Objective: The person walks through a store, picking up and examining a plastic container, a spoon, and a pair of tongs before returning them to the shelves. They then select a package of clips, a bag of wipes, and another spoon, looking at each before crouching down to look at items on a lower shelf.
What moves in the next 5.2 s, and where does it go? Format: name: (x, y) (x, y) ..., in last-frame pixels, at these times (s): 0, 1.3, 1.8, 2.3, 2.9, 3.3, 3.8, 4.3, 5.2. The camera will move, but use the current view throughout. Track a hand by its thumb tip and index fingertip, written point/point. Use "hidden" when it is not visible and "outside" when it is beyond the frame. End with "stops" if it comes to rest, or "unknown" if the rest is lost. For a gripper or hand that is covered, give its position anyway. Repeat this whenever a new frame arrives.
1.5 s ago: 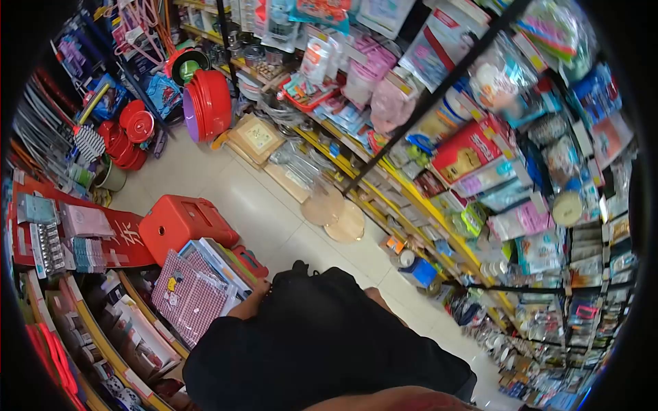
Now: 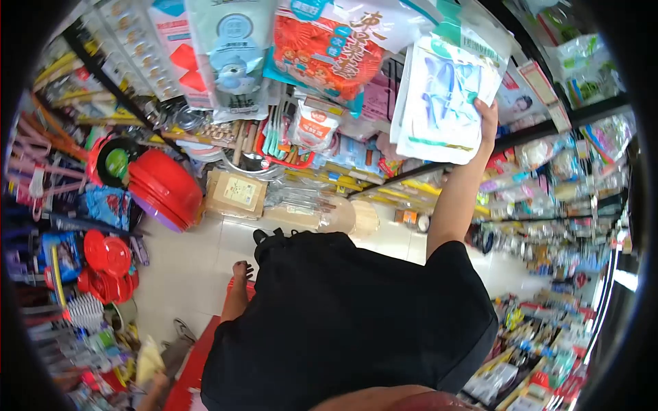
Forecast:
white and green flat packets: (448, 95) (427, 278) (435, 324) (464, 343) (459, 334) (463, 340) (454, 331) (463, 334) (457, 334)
left hand: (246, 262)/(247, 261) (416, 282)/(416, 275) (451, 294)/(447, 295) (495, 286)/(492, 286) (500, 290)/(497, 289) (506, 296)/(504, 295) (510, 287)/(508, 285) (508, 281)/(507, 280) (501, 283)/(500, 283)
right hand: (473, 100)/(470, 82) (437, 301)/(434, 294) (434, 331)/(432, 327) (464, 342)/(462, 343) (459, 330)/(457, 328) (462, 341)/(460, 339) (456, 330)/(452, 328) (460, 337)/(458, 339) (452, 341)/(449, 344)

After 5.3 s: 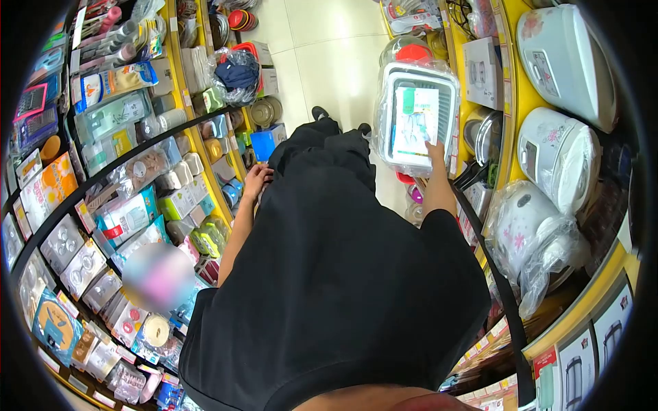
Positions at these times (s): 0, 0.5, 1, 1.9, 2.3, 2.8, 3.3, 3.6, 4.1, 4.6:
white and green flat packets: (416, 120) (415, 112) (412, 92) hidden hidden hidden hidden hidden hidden hidden
left hand: (266, 168)/(268, 166) (244, 99)/(248, 98) (229, 52)/(232, 56) outside unknown
right hand: (425, 142)/(431, 138) (414, 128)/(411, 127) (354, 98)/(352, 102) outside outside outside unknown

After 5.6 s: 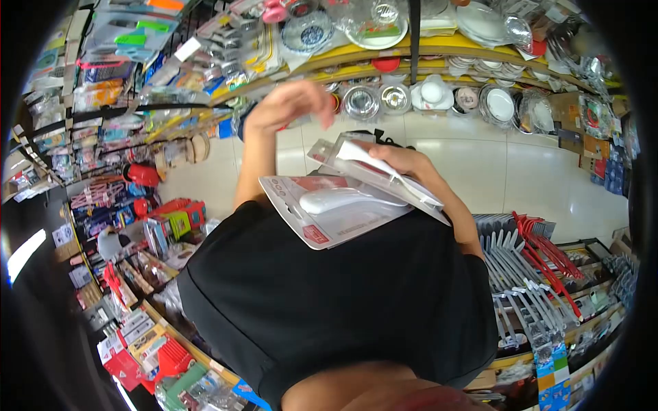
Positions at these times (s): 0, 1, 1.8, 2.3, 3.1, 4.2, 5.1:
red and white rice paddle pack: (331, 209) (348, 137) (355, 144) (336, 90) (328, 90) (272, 106) (282, 107)
red and white soup spoon pack: (380, 178) (368, 181) (369, 182) (453, 104) (328, 74) (251, 98) (262, 99)
left hand: (295, 108)/(322, 105) (327, 146)/(334, 134) (339, 144)/(331, 142) (323, 93)/(325, 78) (293, 85)/(301, 70) (230, 103)/(237, 90) (240, 105)/(247, 91)
right hand: (366, 154)/(347, 152) (364, 155)/(348, 144) (384, 168)/(345, 149) (466, 96)/(471, 78) (313, 60)/(315, 40) unknown

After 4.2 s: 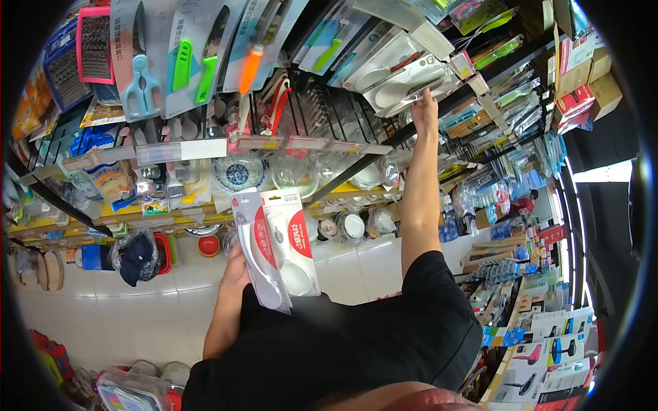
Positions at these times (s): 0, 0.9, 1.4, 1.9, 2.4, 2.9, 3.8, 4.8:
red and white rice paddle pack: (261, 252) (260, 250) (260, 250) (255, 250) (254, 248) (260, 244) (225, 342) outside
red and white soup spoon pack: (292, 244) (291, 243) (290, 241) (283, 243) (282, 239) (289, 238) (230, 345) hidden
brown and white ladle packs: (409, 87) (425, 101) (430, 93) (444, 109) (450, 116) (459, 144) (236, 290) (78, 369)
left hand: (253, 244)/(258, 230) (257, 248)/(260, 232) (258, 248)/(262, 233) (254, 249)/(257, 234) (254, 247)/(258, 233) (259, 245)/(264, 231) (216, 329)/(203, 315) outside/(111, 410)
right hand: (424, 89)/(425, 86) (449, 94)/(437, 85) (456, 92)/(442, 78) (471, 112)/(458, 88) (473, 113)/(459, 92) (477, 147)/(464, 131) (232, 282)/(222, 292) (70, 361)/(72, 372)

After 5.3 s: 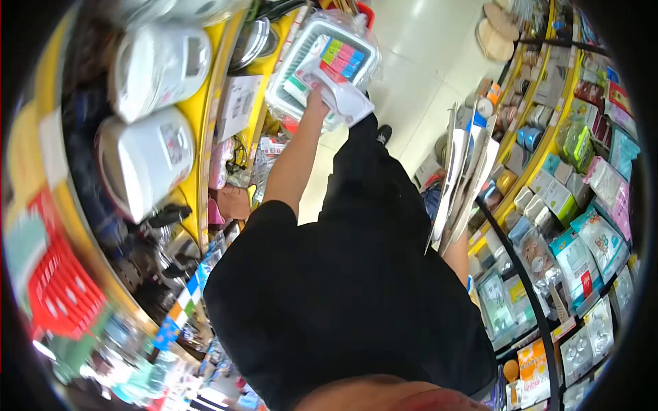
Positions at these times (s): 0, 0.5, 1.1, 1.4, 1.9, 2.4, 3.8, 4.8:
white and green flat packets: (302, 82) (317, 93) (305, 99) (288, 115) (287, 131) (283, 131) (314, 72) (314, 72)
red and white rice paddle pack: (335, 90) (333, 32) (333, 32) (333, 32) (333, 32) (333, 32) hidden hidden
red and white soup spoon pack: (443, 180) (415, 87) (332, 58) (318, 49) (297, 38) (297, 38) hidden hidden
brown and white ladle packs: (469, 180) (459, 130) (372, 90) (324, 74) (330, 99) (313, 91) (355, 65) (355, 65)
left hand: (321, 83)/(327, 79) (341, 71)/(335, 68) (314, 89)/(309, 91) (295, 107)/(290, 112) (293, 123)/(289, 128) (289, 123)/(285, 128) (382, 86)/(379, 86) outside
right hand: (485, 182)/(470, 149) (463, 120)/(448, 113) (369, 73)/(370, 68) (320, 64)/(327, 59) (326, 93)/(339, 89) (324, 92)/(325, 91) (447, 190)/(446, 192) (523, 86)/(519, 88)

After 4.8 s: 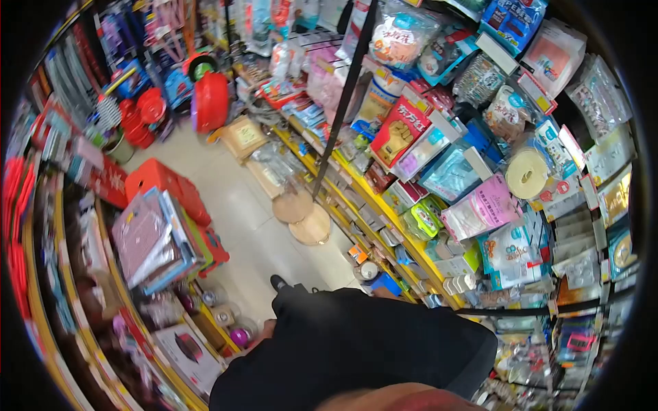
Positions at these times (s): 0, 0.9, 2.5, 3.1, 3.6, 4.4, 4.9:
white and yellow wall hook packs: (578, 269) (578, 269) (578, 269) (576, 266) (574, 297) (377, 401) (335, 406)
left hand: (276, 317)/(278, 319) (272, 213)/(272, 214) (415, 282)/(414, 280) (587, 258)/(589, 247) (594, 286)/(596, 285) (392, 410)/(385, 407) outside
right hand: (367, 288)/(368, 290) (390, 180)/(390, 178) (344, 359)/(344, 357) (336, 366)/(335, 365) (356, 367)/(353, 365) (375, 406)/(372, 403) (326, 409)/(330, 406)

